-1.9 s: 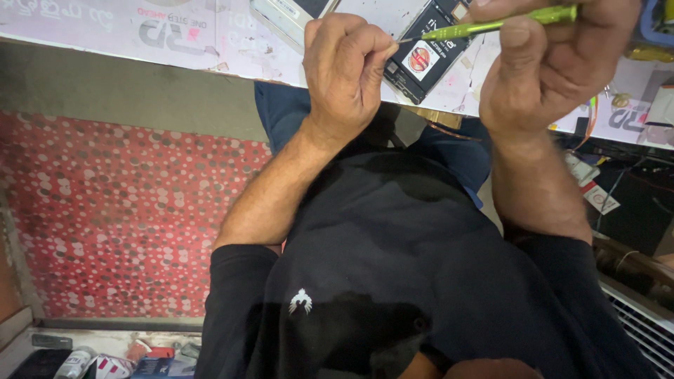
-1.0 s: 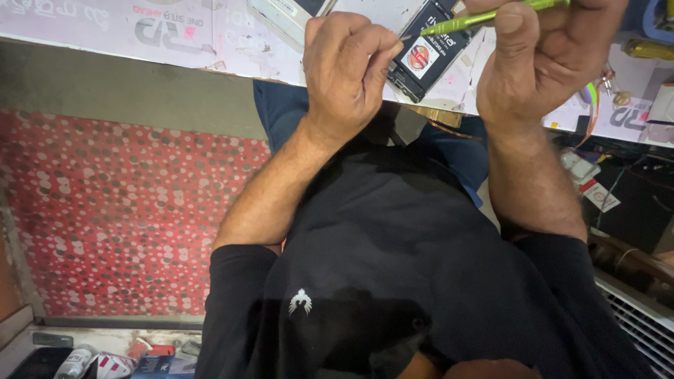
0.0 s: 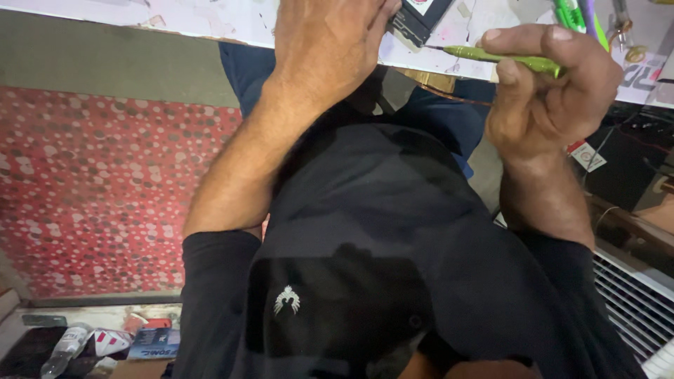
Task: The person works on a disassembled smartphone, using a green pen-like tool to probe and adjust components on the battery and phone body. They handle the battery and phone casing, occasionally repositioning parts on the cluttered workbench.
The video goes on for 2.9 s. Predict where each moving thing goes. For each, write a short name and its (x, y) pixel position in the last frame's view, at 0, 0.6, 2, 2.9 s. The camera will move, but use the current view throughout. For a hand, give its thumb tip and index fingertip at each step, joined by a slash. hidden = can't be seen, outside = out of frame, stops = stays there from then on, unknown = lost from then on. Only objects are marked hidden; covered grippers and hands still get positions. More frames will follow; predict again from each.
green precision screwdriver: (497, 58) (480, 49) (492, 73) (478, 57)
black phone body with battery: (427, 6) (424, 6) (418, 17) (418, 10)
right hand: (512, 55)/(560, 36) (472, 59)/(517, 28) (486, 87)/(536, 57) (475, 73)/(511, 44)

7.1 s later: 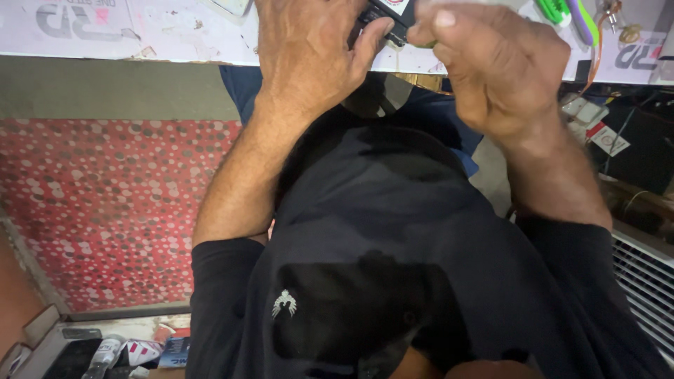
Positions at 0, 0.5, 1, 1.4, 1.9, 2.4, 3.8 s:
green precision screwdriver: hidden (439, 38) (434, 44) (437, 45) (440, 46) (443, 47) (423, 42)
black phone body with battery: (394, 13) (397, 4) outside outside outside outside outside
right hand: (424, 57)/(445, 16) (421, 54)/(442, 16) (422, 44)/(443, 12) (425, 49)/(434, 28) (435, 53)/(440, 33) (449, 36)/(452, 10) (421, 47)/(437, 15)

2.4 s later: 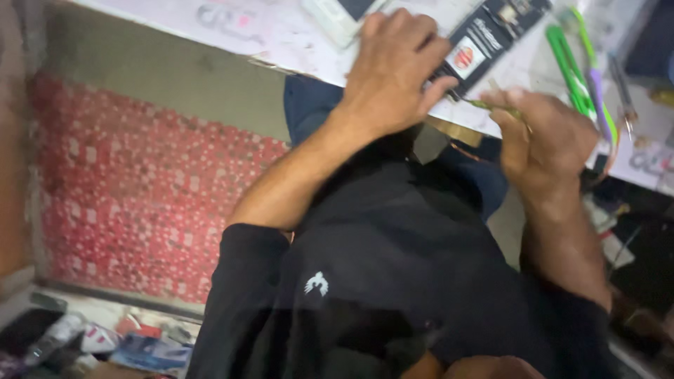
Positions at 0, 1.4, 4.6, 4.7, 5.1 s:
green precision screwdriver: (497, 107) (482, 101) hidden hidden hidden
black phone body with battery: (487, 37) (489, 32) (477, 82) (476, 83) (490, 72)
left hand: (452, 84)/(446, 49) (449, 82)/(445, 49) (428, 70)/(434, 79) (425, 72)/(432, 81) (425, 93)/(453, 64)
right hand: (503, 101)/(513, 81) (477, 105)/(498, 83) unknown

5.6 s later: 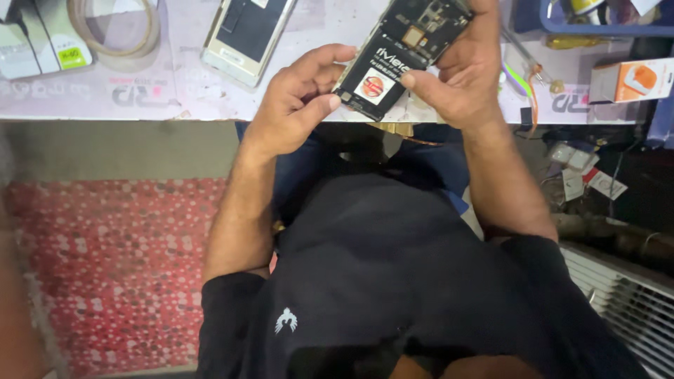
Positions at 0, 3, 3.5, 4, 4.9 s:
gold phone back cover: (249, 28) hidden hidden (263, 16) hidden
right hand: (407, 78)/outside (404, 54)/outside (403, 55)/outside (403, 51)/outside (401, 59)/outside

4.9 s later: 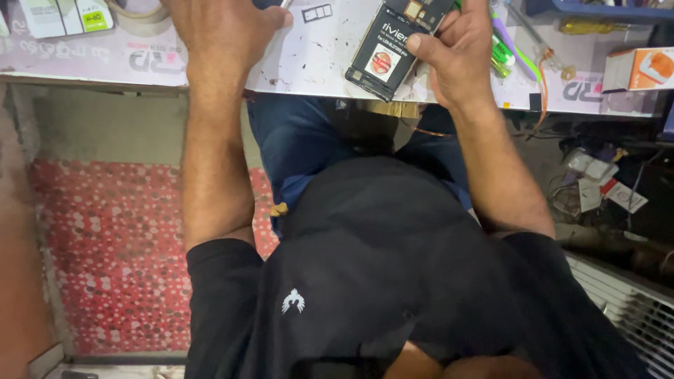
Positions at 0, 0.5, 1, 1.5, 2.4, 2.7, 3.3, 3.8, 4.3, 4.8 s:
black phone body with battery: (398, 37) (397, 37) (396, 40) (397, 40) (422, 50) (417, 62) (413, 66) (413, 63) (423, 47) (413, 53)
gold phone back cover: hidden hidden (297, 18) (377, 22) (406, 30) (410, 24) (413, 21) (413, 20) (408, 21) (395, 20)
right hand: (409, 39)/outside (408, 38)/outside (409, 41)/outside (410, 37)/(419, 11) (443, 27)/(422, 1) (420, 39)/outside (419, 42)/(418, 13) (420, 41)/(422, 5) (443, 23)/outside (420, 27)/outside

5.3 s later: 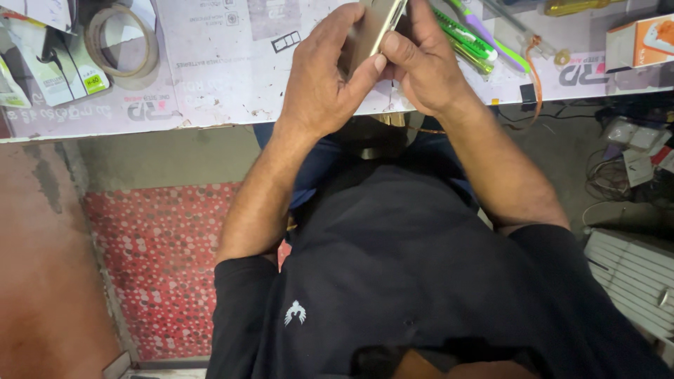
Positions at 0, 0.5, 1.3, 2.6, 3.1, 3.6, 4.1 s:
black phone body with battery: (394, 47) (380, 46) (393, 50) (397, 48) (380, 39) (304, 41) (311, 61)
gold phone back cover: (371, 29) (361, 27) (321, 41) (344, 59) (344, 53) (344, 46) (344, 46)
left hand: (382, 61)/(360, 9) (361, 48)/outside (310, 40)/(307, 5) (317, 46)/(305, 33) (368, 41)/(364, 26) (289, 30)/(334, 19) (297, 32)/(335, 36)
right hand: (392, 39)/outside (400, 33)/outside (398, 32)/(389, 18) (426, 21)/(407, 14) (396, 1)/(389, 3) (386, 20)/outside (389, 33)/outside

